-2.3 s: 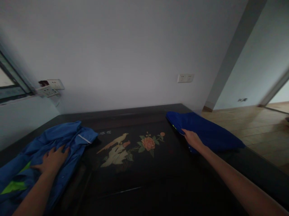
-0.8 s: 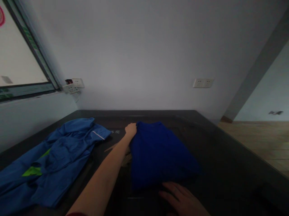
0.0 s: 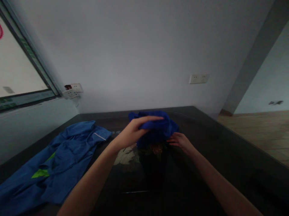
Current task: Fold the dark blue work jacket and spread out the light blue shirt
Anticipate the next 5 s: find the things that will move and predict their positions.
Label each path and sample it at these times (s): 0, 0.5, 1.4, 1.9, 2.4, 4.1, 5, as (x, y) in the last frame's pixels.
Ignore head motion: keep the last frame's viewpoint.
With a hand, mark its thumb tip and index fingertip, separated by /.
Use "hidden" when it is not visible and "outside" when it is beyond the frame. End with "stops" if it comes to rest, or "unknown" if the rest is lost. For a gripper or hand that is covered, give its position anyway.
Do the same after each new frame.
dark blue work jacket with reflective stripes: (154, 128) (164, 157) (160, 162) (156, 169) (152, 176) (152, 177) (152, 186)
left hand: (151, 126)/(162, 117) outside (147, 143)/(150, 144) unknown
right hand: (170, 134)/(168, 136) (176, 138)/(176, 133) (179, 145)/(177, 144) unknown

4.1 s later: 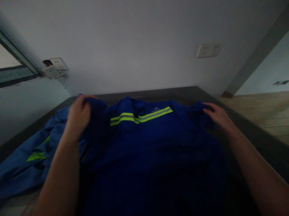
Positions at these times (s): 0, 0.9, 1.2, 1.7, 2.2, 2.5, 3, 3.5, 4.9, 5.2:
dark blue work jacket with reflective stripes: (151, 155) (151, 163) (152, 159) (154, 154) (153, 147) (150, 143) (156, 151) (157, 151) (154, 152) (154, 151)
right hand: (207, 108)/(205, 102) (174, 164)/(167, 147) (174, 189)/(161, 168) (147, 211)/(137, 183) (159, 113)/(156, 110) (160, 114)/(160, 110) (182, 126)/(183, 121) (166, 117)/(162, 113) (158, 118)/(157, 118) (157, 120)/(156, 119)

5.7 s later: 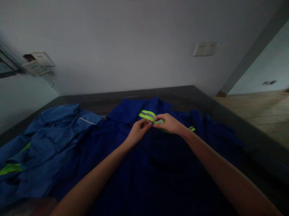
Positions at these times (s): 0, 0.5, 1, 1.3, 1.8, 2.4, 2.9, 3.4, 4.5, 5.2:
dark blue work jacket with reflective stripes: (150, 156) (150, 157) (150, 157) (150, 157) (149, 158) (150, 157) (150, 158) (150, 159) (150, 159) (150, 162)
left hand: (153, 124)/(151, 127) (152, 126)/(150, 131) (152, 125)/(151, 128) (152, 125)/(150, 129) (151, 127)/(147, 131) (153, 126)/(153, 127) (146, 123)/(145, 123) (151, 131)/(149, 128) (148, 127)/(147, 123) (148, 129)/(148, 132)
right hand: (153, 126)/(152, 122) (154, 126)/(153, 125) (154, 124)/(154, 124) (155, 124)/(154, 123) (155, 123)/(154, 122) (153, 122)/(152, 121) (164, 110)/(163, 110) (175, 107)/(174, 106) (156, 127)/(157, 125) (153, 127)/(155, 128)

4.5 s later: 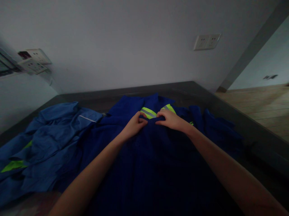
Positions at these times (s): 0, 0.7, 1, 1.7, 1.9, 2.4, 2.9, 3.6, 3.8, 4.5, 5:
left hand: (148, 123)/(147, 118) (148, 124)/(148, 128) (148, 122)/(148, 126) (149, 125)/(146, 127) (149, 125)/(146, 128) (150, 124)/(149, 126) (148, 124)/(148, 127) (149, 124)/(148, 123) (148, 128)/(147, 126) (149, 136)/(146, 134) (144, 138)/(145, 134)
right hand: (156, 123)/(156, 120) (153, 122)/(155, 123) (152, 123)/(154, 124) (153, 123)/(155, 123) (153, 123)/(155, 124) (153, 122)/(153, 123) (151, 125)/(151, 126) (154, 119)/(157, 121) (158, 115)/(160, 118) (164, 111)/(166, 113) (159, 114)/(157, 115)

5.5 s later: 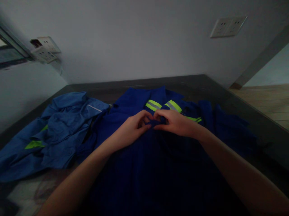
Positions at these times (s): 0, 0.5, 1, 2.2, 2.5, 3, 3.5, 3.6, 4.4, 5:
left hand: (151, 126)/(152, 121) (151, 128)/(153, 125) (146, 129)/(152, 128) (151, 120)/(148, 127) (150, 123)/(148, 128) (150, 124)/(146, 129) (151, 121)/(147, 128) (152, 121)/(149, 128) (151, 124)/(147, 130) (153, 123)/(152, 129)
right hand: (153, 128)/(154, 122) (153, 129)/(159, 130) (155, 122)/(159, 125) (153, 121)/(156, 124) (152, 120)/(159, 121) (154, 122)/(153, 124) (153, 122)/(153, 124) (153, 121)/(154, 123) (157, 121)/(156, 122) (158, 121)/(156, 122)

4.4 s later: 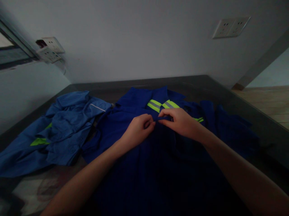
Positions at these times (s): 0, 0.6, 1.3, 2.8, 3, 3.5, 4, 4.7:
left hand: (154, 123)/(149, 129) (156, 122)/(154, 128) (156, 125)/(156, 120) (154, 122)/(156, 123) (154, 122)/(156, 116) (154, 133)/(150, 132) (150, 132)/(149, 129) (150, 125)/(153, 123)
right hand: (159, 121)/(158, 121) (160, 121)/(158, 121) (160, 122)/(160, 124) (161, 122)/(156, 123) (161, 120)/(160, 121) (173, 104)/(176, 107) (176, 103)/(179, 105) (174, 108)/(169, 108)

